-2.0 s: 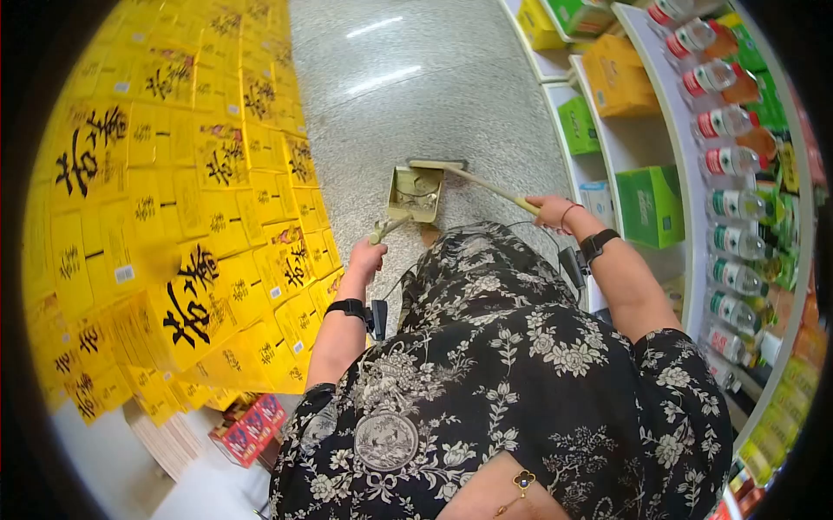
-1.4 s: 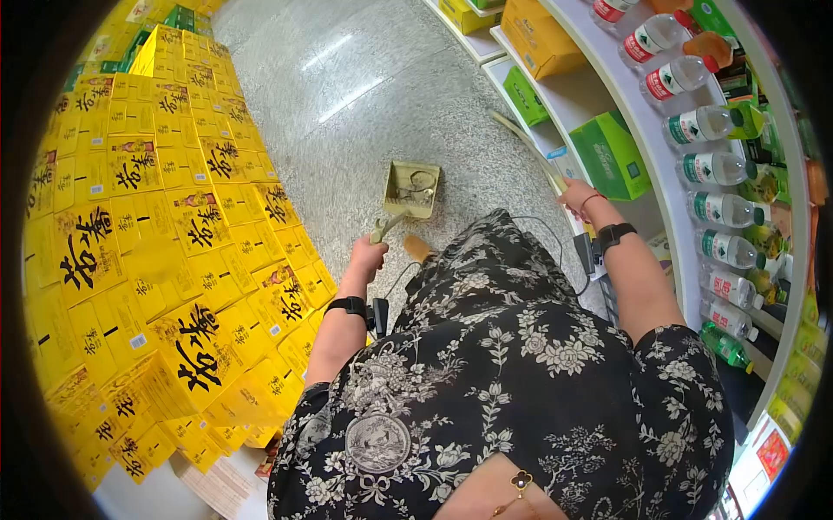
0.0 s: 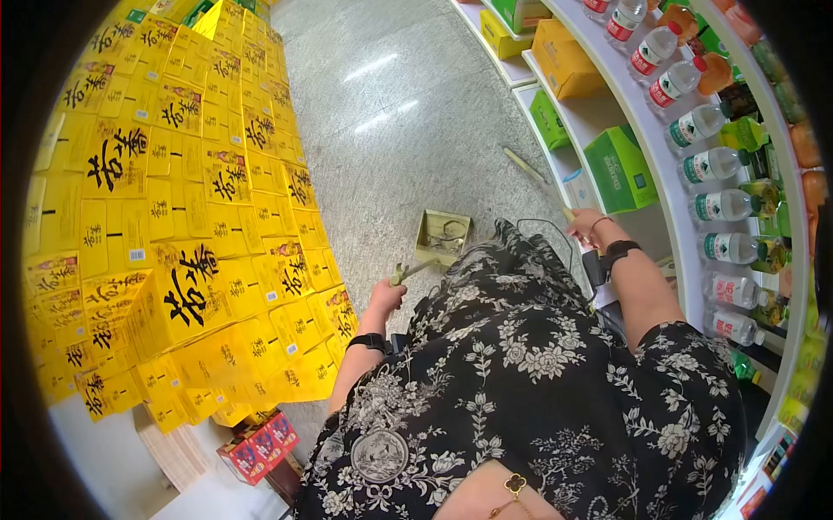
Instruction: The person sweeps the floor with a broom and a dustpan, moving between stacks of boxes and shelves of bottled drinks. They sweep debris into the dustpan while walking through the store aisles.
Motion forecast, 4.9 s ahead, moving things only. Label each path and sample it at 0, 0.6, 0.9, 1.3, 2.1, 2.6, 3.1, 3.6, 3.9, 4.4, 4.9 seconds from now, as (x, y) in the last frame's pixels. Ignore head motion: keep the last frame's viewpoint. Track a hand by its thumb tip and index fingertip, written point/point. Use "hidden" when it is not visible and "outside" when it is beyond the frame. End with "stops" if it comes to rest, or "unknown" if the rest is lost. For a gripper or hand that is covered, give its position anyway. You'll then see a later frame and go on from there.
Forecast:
pale green long-handled broom: (536, 177) (451, 270) (482, 268) (545, 270) (465, 305) (580, 302) (569, 328) (572, 346) (611, 347) (550, 363) (564, 335)
pale green upright dustpan: (441, 240) (418, 277) (419, 286) (417, 301) (428, 309) (447, 315) (485, 325) (506, 339) (514, 348) (513, 364) (480, 375)
left hand: (404, 289)/(403, 287) (386, 318)/(386, 317) (385, 326)/(384, 322) (384, 338)/(383, 334) (401, 337)/(401, 334) (429, 344)/(429, 341) (468, 355)/(466, 352) (493, 363)/(492, 359) (502, 371)/(500, 367) (490, 388)/(489, 383) (463, 408)/(462, 404)
right hand: (569, 234)/(565, 222) (508, 305)/(499, 288) (538, 317)/(534, 291) (554, 311)/(556, 316) (524, 353)/(520, 327) (591, 349)/(594, 339) (587, 375)/(588, 361) (609, 392)/(609, 370) (617, 382)/(618, 373) (594, 397)/(590, 380) (596, 379)/(595, 360)

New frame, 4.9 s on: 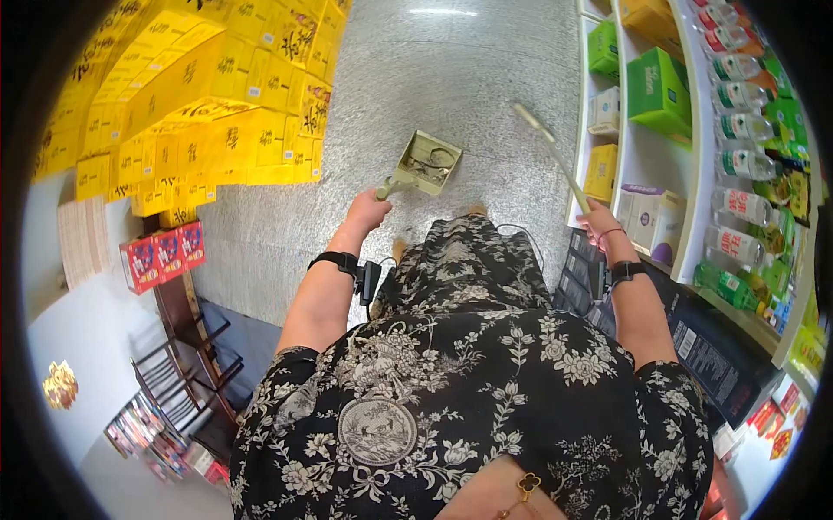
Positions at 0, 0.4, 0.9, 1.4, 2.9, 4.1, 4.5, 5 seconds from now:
pale green long-handled broom: (551, 146) (494, 160) (336, 247) (317, 220) (321, 187) (239, 274) (223, 330) (206, 335)
pale green upright dustpan: (427, 165) (367, 210) (320, 258) (288, 292) (269, 308) (253, 365) (248, 370) (233, 355)
left hand: (387, 206)/(387, 204) (339, 256)/(340, 252) (309, 301)/(310, 297) (289, 336)/(290, 332) (279, 348)/(281, 342) (265, 400)/(268, 398) (260, 402)/(263, 398) (247, 392)/(251, 390)
right hand: (578, 221)/(578, 201) (507, 221)/(512, 218) (391, 284)/(391, 263) (370, 256)/(372, 232) (357, 218)/(359, 210) (272, 292)/(272, 289) (257, 342)/(255, 339) (221, 326)/(220, 318)

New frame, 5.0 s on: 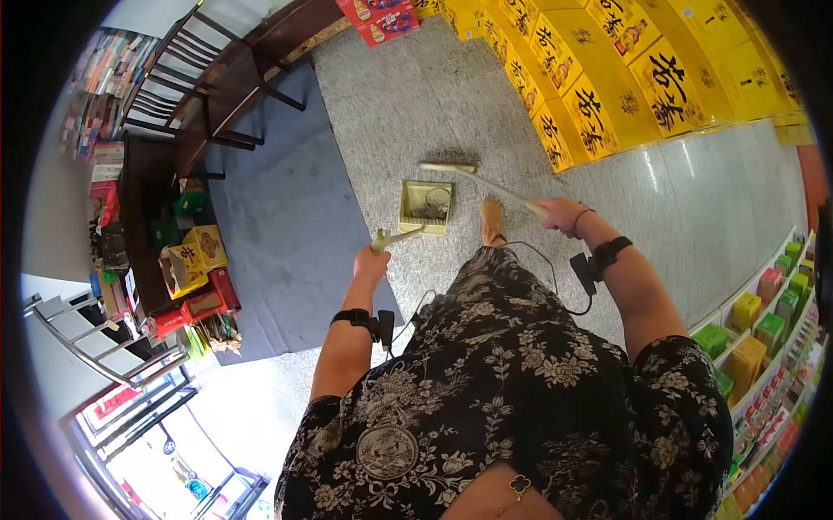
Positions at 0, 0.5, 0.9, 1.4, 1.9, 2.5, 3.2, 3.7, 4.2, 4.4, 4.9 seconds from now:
pale green long-handled broom: (474, 177) (518, 78) (473, 96) (498, 76) (510, 46) (420, 45) (428, 20) (356, 45) outside outside (348, 8)
pale green upright dustpan: (426, 209) (431, 155) (437, 133) (444, 120) (431, 97) (386, 71) (333, 74) (332, 72) (335, 51) (338, 46) (330, 34)
left hand: (386, 254)/(382, 251) (391, 202)/(385, 203) (403, 166)/(399, 171) (403, 140)/(399, 144) (395, 123)/(392, 127) (352, 98)/(351, 102) (301, 110)/(303, 110) (304, 101)/(306, 103) (298, 81)/(298, 86) (298, 80)/(297, 84) (302, 60)/(301, 66)
right hand: (545, 228)/(534, 210) (536, 132)/(537, 130) (523, 140)/(510, 127) (554, 118)/(547, 112) (535, 87)/(539, 85) (486, 65)/(481, 61) (438, 55)/(442, 54) (406, 53)/(401, 50) (419, 14)/(419, 11) (415, 7)/(419, 5) (400, 4)/(391, 7)

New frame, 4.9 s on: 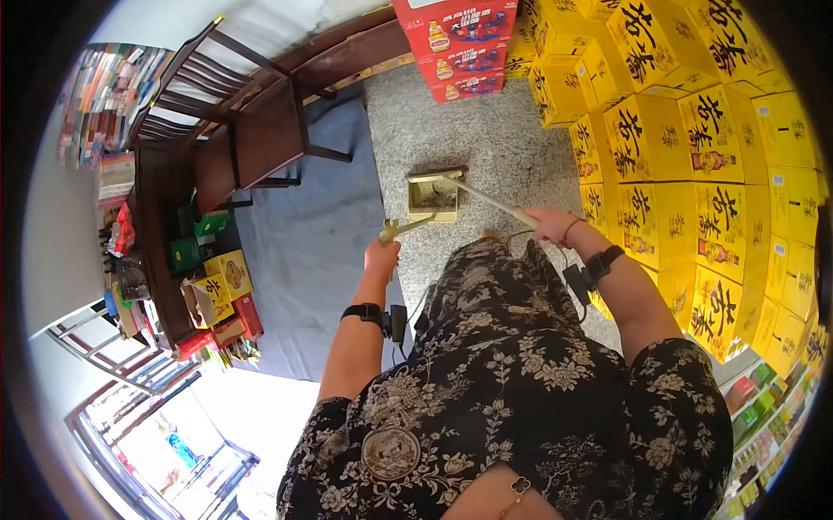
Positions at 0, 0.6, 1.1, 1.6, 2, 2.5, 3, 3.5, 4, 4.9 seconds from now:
pale green long-handled broom: (466, 187) (495, 129) (373, 148) (343, 97) (358, 111) (352, 165) (390, 140) (435, 192) (579, 238) (562, 243)
pale green upright dustpan: (432, 200) (407, 188) (350, 178) (341, 175) (335, 174) (335, 179) (347, 186) (383, 198) (449, 238) (451, 254)
left hand: (396, 245)/(393, 245) (372, 236)/(371, 236) (327, 219)/(329, 216) (326, 228)/(323, 230) (323, 225)/(322, 225) (324, 222)/(324, 223) (324, 230)/(323, 231) (353, 236)/(352, 234) (399, 269)/(397, 267) (395, 292)/(391, 290)
right hand: (536, 239)/(520, 215) (526, 193)/(525, 174) (431, 197)/(429, 180) (380, 129)/(380, 115) (404, 160)/(398, 146) (413, 218)/(411, 193) (425, 206)/(425, 179) (501, 268)/(493, 235) (569, 300)/(574, 289) (583, 322)/(591, 299)

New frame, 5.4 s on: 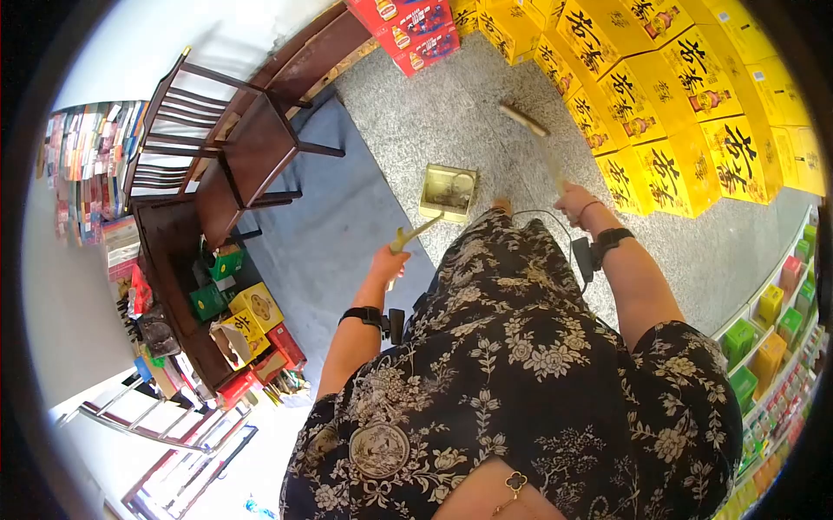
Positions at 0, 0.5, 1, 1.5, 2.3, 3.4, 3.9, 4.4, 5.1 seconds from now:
pale green long-handled broom: (539, 136) (464, 217) (509, 199) (445, 253) (589, 267) (644, 325) (630, 337) (588, 338) (566, 333)
pale green upright dustpan: (448, 195) (429, 229) (414, 262) (416, 278) (458, 287) (553, 320) (555, 330) (543, 328) (488, 356)
left hand: (408, 255)/(404, 254) (400, 272)/(398, 269) (389, 299)/(387, 297) (392, 321)/(388, 315) (427, 326)/(424, 321) (507, 350)/(502, 345) (511, 360)/(506, 355) (501, 360)/(499, 354) (451, 391)/(448, 386)
right hand: (555, 206)/(554, 190) (532, 269)/(523, 241) (531, 256)/(535, 234) (501, 307)/(495, 286) (591, 322)/(595, 310) (635, 378)/(644, 359) (620, 388)/(624, 371) (610, 391)/(612, 367) (560, 377)/(563, 365)

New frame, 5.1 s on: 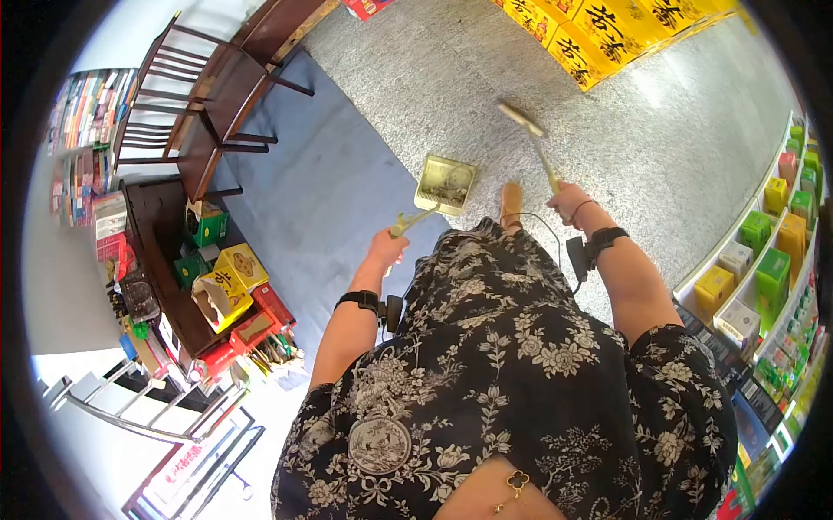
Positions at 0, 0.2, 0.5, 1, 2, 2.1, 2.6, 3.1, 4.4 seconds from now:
pale green long-handled broom: (534, 139) (477, 157) (453, 200) (550, 189) (594, 233) (619, 235) (641, 275) (644, 288) (621, 295)
pale green upright dustpan: (445, 186) (439, 195) (431, 209) (430, 219) (507, 224) (528, 224) (589, 257) (605, 268) (603, 286)
left hand: (406, 241)/(403, 240) (404, 252)/(402, 248) (400, 256)/(398, 252) (396, 274)/(394, 269) (464, 257)/(461, 254) (481, 256)/(478, 254) (546, 275)/(544, 271) (568, 284)/(565, 280) (569, 305)/(567, 302)
right hand: (548, 204)/(549, 193) (533, 221)/(526, 198) (525, 247)/(514, 222) (551, 237)/(555, 233) (604, 305)/(608, 280) (620, 300)/(625, 283) (626, 328)/(628, 314) (643, 343)/(645, 326) (634, 344)/(634, 322)

